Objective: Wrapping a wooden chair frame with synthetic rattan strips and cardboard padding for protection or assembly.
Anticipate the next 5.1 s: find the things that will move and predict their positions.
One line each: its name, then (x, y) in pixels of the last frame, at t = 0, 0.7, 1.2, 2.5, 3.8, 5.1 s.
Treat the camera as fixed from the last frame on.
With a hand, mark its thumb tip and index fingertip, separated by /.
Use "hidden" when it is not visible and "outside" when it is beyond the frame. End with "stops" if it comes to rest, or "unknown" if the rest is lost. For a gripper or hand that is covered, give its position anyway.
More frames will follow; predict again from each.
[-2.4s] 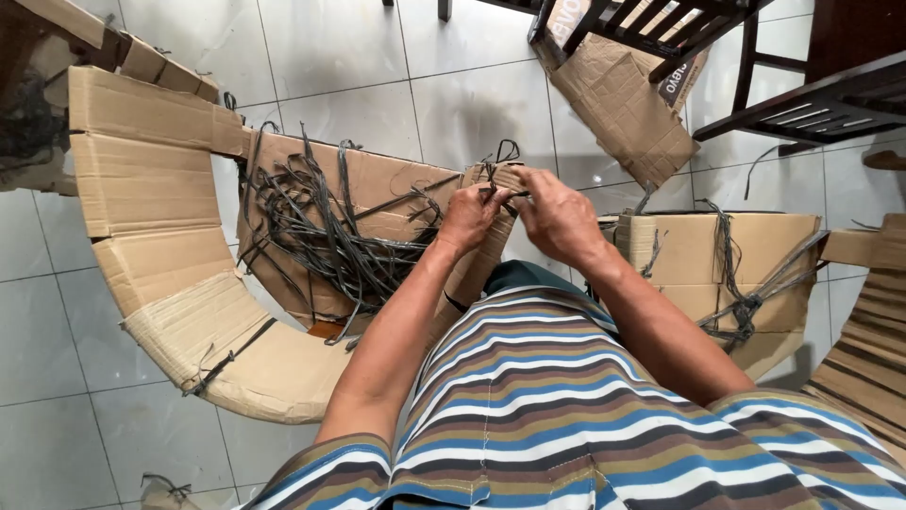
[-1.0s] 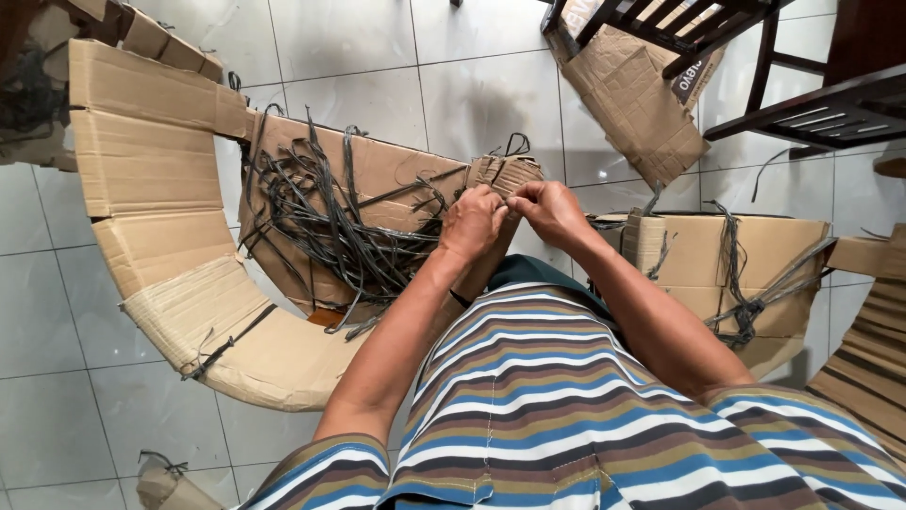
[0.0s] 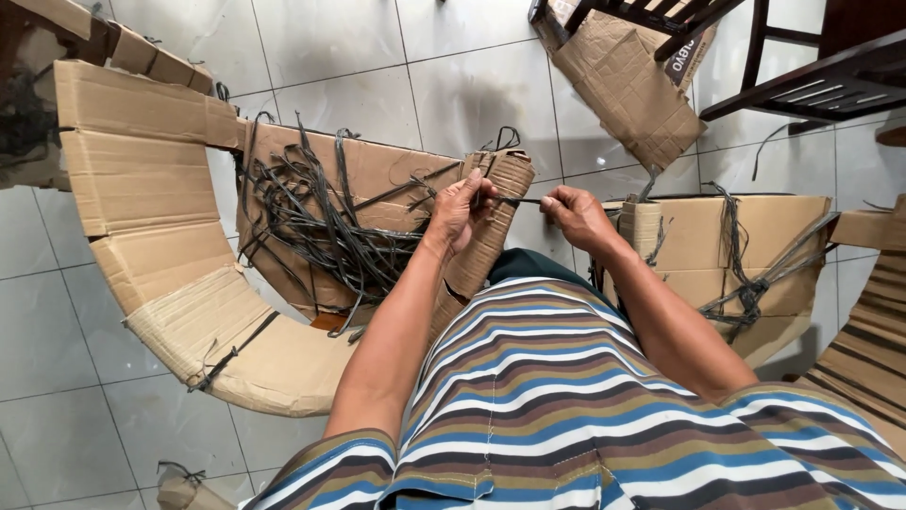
dark synthetic rattan strip: (512, 200) (509, 198) (519, 197) (501, 173) (499, 188) (499, 207)
left hand: (480, 169)/(491, 184) (474, 208)/(473, 215) (513, 202)/(513, 185) (499, 194)/(490, 165) (497, 198)/(494, 185) (449, 335)/(423, 307)
right hand: (543, 199)/(540, 208) (548, 198)/(545, 209) (556, 195)/(552, 202) (505, 176)/(508, 171) (502, 186)/(497, 191) (522, 261)/(522, 257)

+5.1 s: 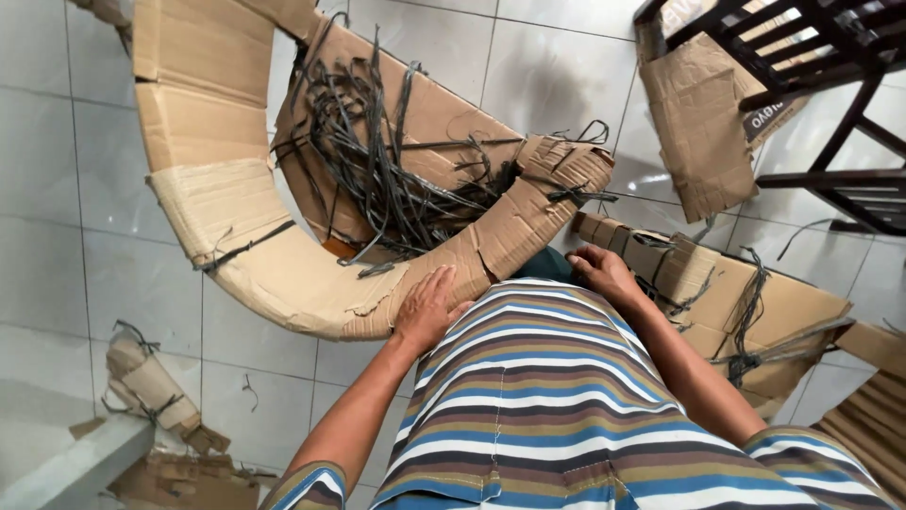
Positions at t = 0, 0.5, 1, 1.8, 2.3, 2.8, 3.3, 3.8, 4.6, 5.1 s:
dark synthetic rattan strip: hidden hidden hidden hidden (379, 222) (327, 235) (319, 287) (357, 301) (399, 299) (515, 328)
left hand: (472, 304)/(453, 269) (459, 319)/(428, 289) (460, 315)/(424, 292) (340, 283)/(335, 282) (326, 291)/(325, 290) (323, 264)/(330, 254) (222, 247)/(255, 254) (183, 265)/(205, 285) (355, 249)/(368, 261) (448, 260)/(450, 260)
right hand: (569, 259)/(567, 255) (543, 231)/(558, 255) (548, 241)/(566, 271) (368, 243)/(356, 231) (386, 255)/(386, 255) (343, 281)/(350, 276) (390, 314)/(389, 318) (525, 326)/(529, 348) (444, 337)/(432, 341) (575, 384)/(567, 385)

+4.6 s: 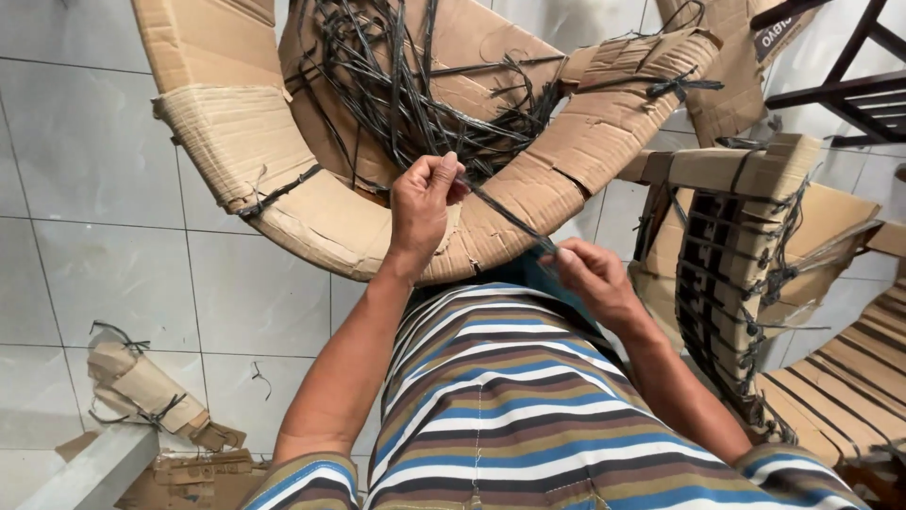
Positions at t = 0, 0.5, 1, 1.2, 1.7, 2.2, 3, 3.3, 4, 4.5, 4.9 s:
dark synthetic rattan strip: (504, 213) (581, 256) (496, 181) (490, 186) (496, 171) (482, 151) (564, 199) (565, 209) (559, 221) (554, 216) (564, 227)
left hand: (452, 154)/(463, 170) (503, 190)/(499, 193) (499, 171)/(495, 184) (493, 176)/(494, 187) (503, 177)/(500, 180) (488, 149)/(494, 155) (560, 202)/(561, 203) (564, 219)/(571, 219) (559, 226)/(543, 232) (559, 218)/(542, 229) (561, 210)/(537, 222)
right hand: (560, 251)/(542, 260) (651, 306)/(640, 309) (571, 238)/(568, 241) (553, 223)/(550, 228) (544, 224)/(541, 231) (542, 223)/(541, 233) (566, 235)/(568, 244) (564, 228)/(566, 234) (566, 226)/(560, 205) (562, 237)/(562, 215) (581, 237)/(576, 241)

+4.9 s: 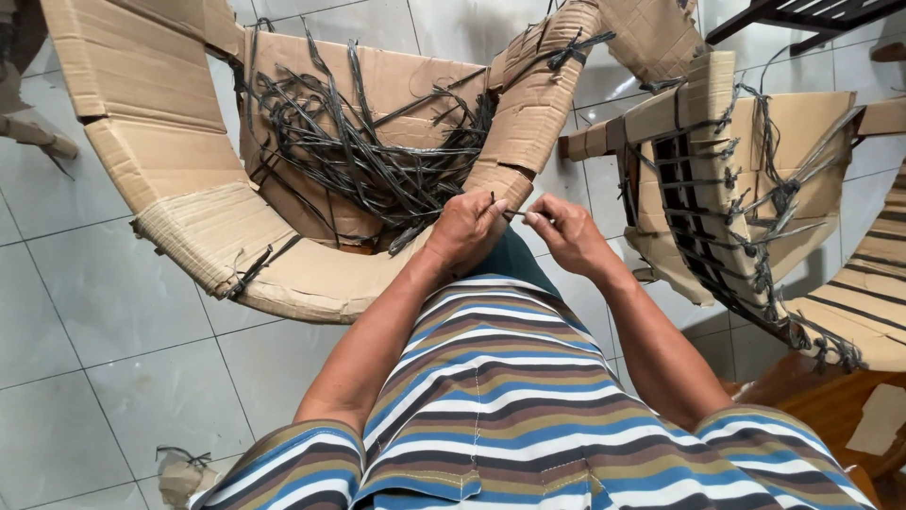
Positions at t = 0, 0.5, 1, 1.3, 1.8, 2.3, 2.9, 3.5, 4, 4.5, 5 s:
dark synthetic rattan strip: (512, 213) (509, 204) (505, 194) (497, 198) (502, 207) (497, 210) (506, 216) (511, 220) (505, 209) (504, 199) (496, 191)
left hand: (504, 199)/(490, 217) (516, 197)/(498, 212) (511, 188)/(500, 204) (503, 177)/(500, 200) (504, 193)/(494, 193) (477, 205)/(468, 210) (484, 206)/(481, 214) (487, 203)/(487, 214) (510, 215)/(512, 207) (513, 205)/(512, 204) (495, 182)/(498, 187)
right hand: (529, 216)/(527, 221) (518, 222)/(519, 180) (513, 211)/(521, 187) (503, 213)/(497, 197) (504, 205)/(499, 211) (522, 213)/(525, 215) (534, 231)/(534, 249) (541, 224)/(538, 243) (512, 206)/(513, 216) (514, 199)/(508, 200) (500, 203)/(506, 202)

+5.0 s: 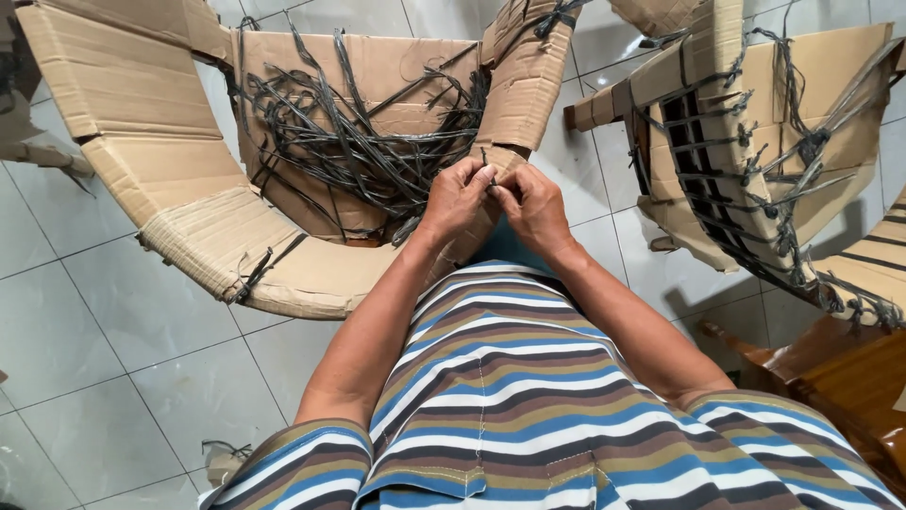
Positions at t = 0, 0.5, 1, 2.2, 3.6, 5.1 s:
dark synthetic rattan strip: (490, 176) (492, 175) (491, 191) (493, 193) (494, 198) hidden
left hand: (488, 166)/(492, 170) (493, 194)/(483, 164) (487, 195)/(486, 170) (491, 197)/(486, 200) (491, 209)/(475, 186) (327, 271)/(323, 278)
right hand: (494, 188)/(499, 186) (500, 180)/(498, 179) (497, 193)/(493, 187) (501, 194)/(502, 197) (524, 211)/(524, 211) (416, 220)/(416, 217)

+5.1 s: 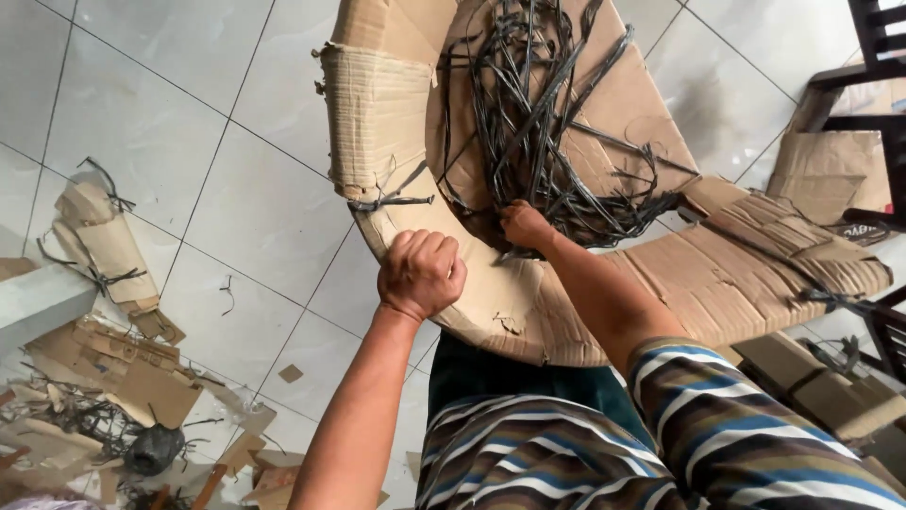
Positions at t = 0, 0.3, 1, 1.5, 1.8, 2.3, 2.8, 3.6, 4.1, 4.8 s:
long dark synthetic rattan strip: (504, 207) (522, 201) (668, 320) (707, 376) (675, 431) (632, 337) (598, 338) (575, 353) (566, 356) (476, 342)
left hand: (452, 255)/(447, 260) (451, 253)/(447, 257) (667, 343)/(647, 355) (556, 273)/(543, 286) (659, 360)/(624, 320) (570, 202)/(583, 228) (517, 199)/(540, 228) (368, 205)/(402, 214) (352, 226)/(395, 234) (76, 307)/(111, 319)
right hand: (502, 227)/(502, 222) (519, 211)/(514, 202) (718, 267)/(722, 248) (885, 381)/(894, 368) (792, 377)/(799, 350) (689, 392)/(664, 391) (669, 398)/(651, 411) (687, 407)/(666, 414) (685, 408)/(666, 409) (712, 372)/(694, 378)

